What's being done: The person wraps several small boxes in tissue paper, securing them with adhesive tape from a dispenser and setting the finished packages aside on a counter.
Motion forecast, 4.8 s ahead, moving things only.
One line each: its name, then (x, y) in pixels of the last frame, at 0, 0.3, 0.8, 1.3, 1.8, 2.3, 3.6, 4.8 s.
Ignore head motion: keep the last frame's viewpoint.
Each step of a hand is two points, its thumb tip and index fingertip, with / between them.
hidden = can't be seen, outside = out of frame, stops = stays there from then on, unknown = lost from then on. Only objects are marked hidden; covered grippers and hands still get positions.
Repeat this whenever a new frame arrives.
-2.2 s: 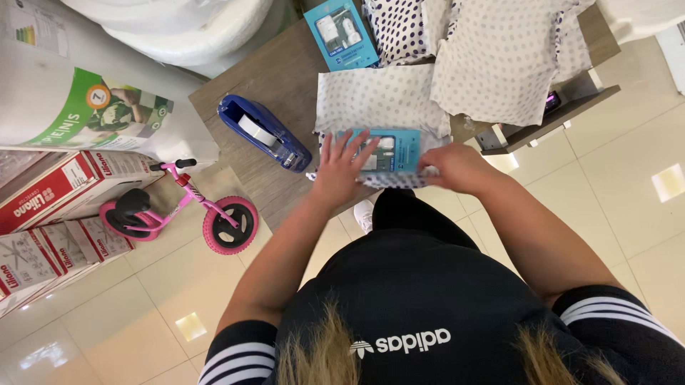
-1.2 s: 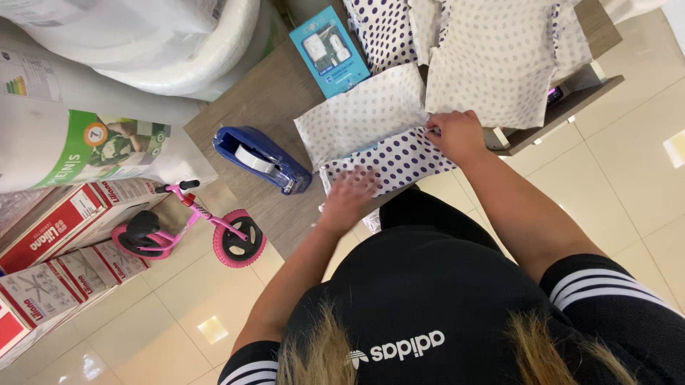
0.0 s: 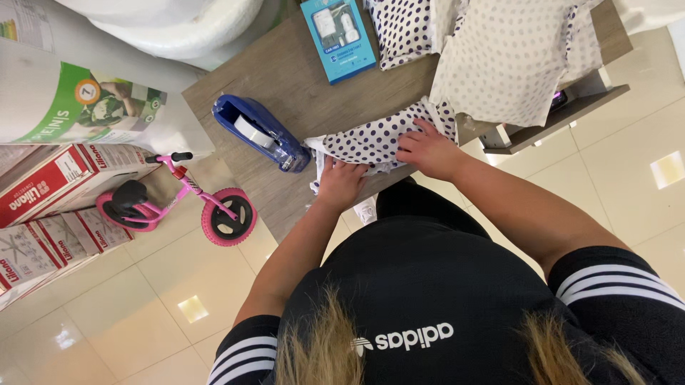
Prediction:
polka-dot tissue paper wrapping: (380, 141) (380, 139) (376, 147) (374, 148) (372, 150) (375, 155) (361, 129) (310, 124)
left hand: (365, 180)/(367, 165) (361, 172)/(367, 165) (324, 182)/(320, 185) (355, 191)/(351, 192) (376, 183)/(389, 166) (373, 191)/(386, 173) (363, 179)/(366, 150) (333, 179)/(311, 151)
right hand: (401, 154)/(401, 153) (399, 166)/(398, 154) (407, 158)/(402, 152) (398, 162)/(397, 156) (407, 130)/(408, 105) (403, 107)/(410, 106) (374, 159)/(374, 149) (345, 136)/(340, 114)

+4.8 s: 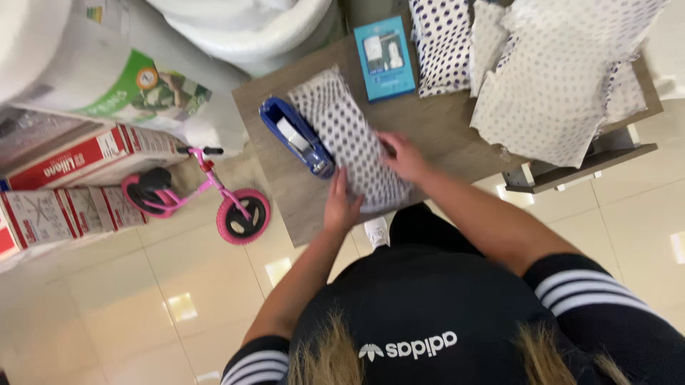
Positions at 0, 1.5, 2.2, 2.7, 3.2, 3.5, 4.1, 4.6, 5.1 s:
polka-dot tissue paper wrapping: (348, 139) (351, 124) (351, 126) (354, 123) (356, 127) (357, 126) (358, 130) (358, 124) (347, 115)
left hand: (360, 194)/(344, 164) (367, 185)/(360, 185) (375, 188)/(370, 173) (373, 188)/(374, 173) (378, 204)/(382, 191) (384, 197)/(382, 193) (380, 197)/(380, 191) (372, 187)/(366, 187) (368, 194)/(375, 188)
right hand: (379, 156)/(377, 135) (384, 194)/(380, 189) (387, 193)/(387, 188) (390, 198)/(384, 180) (400, 200)/(392, 189) (396, 185)/(397, 181) (392, 185)/(397, 181) (390, 175)/(405, 170) (352, 172)/(353, 160)

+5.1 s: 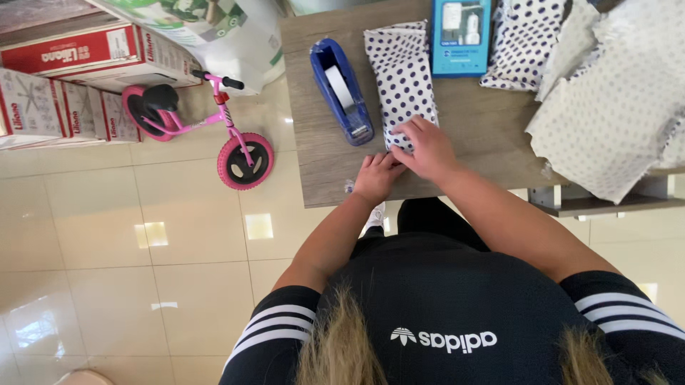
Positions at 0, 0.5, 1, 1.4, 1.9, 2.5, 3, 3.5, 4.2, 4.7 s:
polka-dot tissue paper wrapping: (402, 83) (403, 78) (404, 76) (403, 83) (406, 85) (405, 84) (401, 87) (432, 134) (444, 152) (408, 120)
left hand: (396, 173)/(404, 169) (394, 173)/(393, 162) (395, 174)/(395, 159) (395, 174)/(404, 156) (393, 176)/(404, 154) (394, 177)/(405, 155) (399, 183)/(409, 157) (410, 170)/(422, 157) (394, 205)/(400, 187) (397, 193)/(413, 180)
right hand: (392, 145)/(397, 133) (365, 119)/(368, 121) (370, 126)/(377, 132) (405, 127)/(409, 126) (413, 149)/(415, 145) (411, 147)/(418, 146) (441, 140)/(454, 134) (447, 188)/(438, 150) (469, 166)/(437, 133) (429, 119)/(412, 100)

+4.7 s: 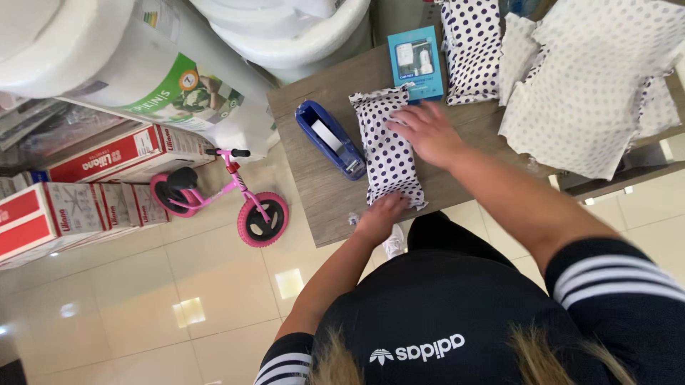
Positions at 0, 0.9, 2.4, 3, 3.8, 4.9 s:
polka-dot tissue paper wrapping: (389, 148) (384, 141) (384, 140) (382, 138) (380, 134) (375, 119)
left hand: (396, 214)/(408, 199) (395, 205)/(400, 191) (394, 198)/(391, 196) (388, 202)/(390, 196) (384, 191)/(382, 190) (380, 187)/(381, 180)
right hand: (404, 142)/(385, 130) (416, 197)/(414, 189) (412, 197)/(413, 190) (410, 189)/(415, 187) (407, 175)/(424, 164) (352, 162)/(359, 160)

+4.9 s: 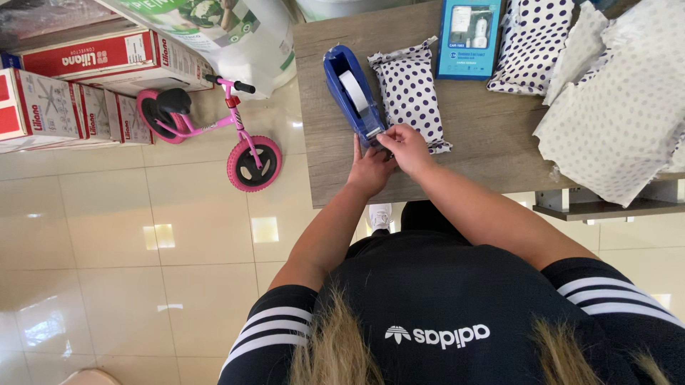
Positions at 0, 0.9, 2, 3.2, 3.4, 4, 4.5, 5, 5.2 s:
polka-dot tissue paper wrapping: (409, 94) (407, 97) (403, 99) (438, 150) (450, 177) (409, 133) (412, 134) (419, 131) (418, 129)
left hand: (395, 169)/(397, 161) (394, 174)/(405, 154) (394, 177)/(406, 156) (405, 156)/(419, 142) (405, 191)/(421, 167) (403, 196)/(404, 189) (404, 191)/(399, 190) (401, 191)/(407, 187) (398, 190)/(406, 187)
right hand: (376, 137)/(383, 136) (417, 151)/(421, 146) (430, 146)/(444, 147) (444, 193)/(431, 145) (470, 198)/(425, 181) (427, 181)/(429, 165) (421, 191)/(431, 188) (422, 197)/(414, 186) (424, 201)/(416, 186)

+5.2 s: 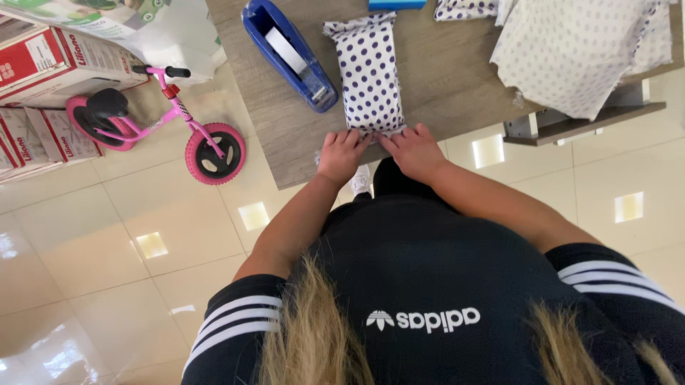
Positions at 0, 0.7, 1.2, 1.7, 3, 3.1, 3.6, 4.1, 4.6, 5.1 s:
polka-dot tissue paper wrapping: (369, 75) (369, 83) outside outside stops
large polka-dot tissue sheets: (565, 53) (565, 53) (565, 53) outside (346, 45) (329, 26) outside outside outside hidden
left hand: (362, 146)/(369, 141) (366, 127)/(348, 114) (367, 105)/(367, 93) (337, 112)/(341, 104) (312, 103)/(301, 104) (306, 97)/(295, 108) (317, 49)/(305, 56) (315, 40)/(298, 35) (318, 24)/(305, 29) unknown
right hand: (391, 152)/(379, 137) (378, 105)/(395, 92) outside (479, 57)/(534, 1) (594, 10)/outside (615, 4)/outside (670, 20)/(665, 31) (642, 45)/(677, 75) outside outside

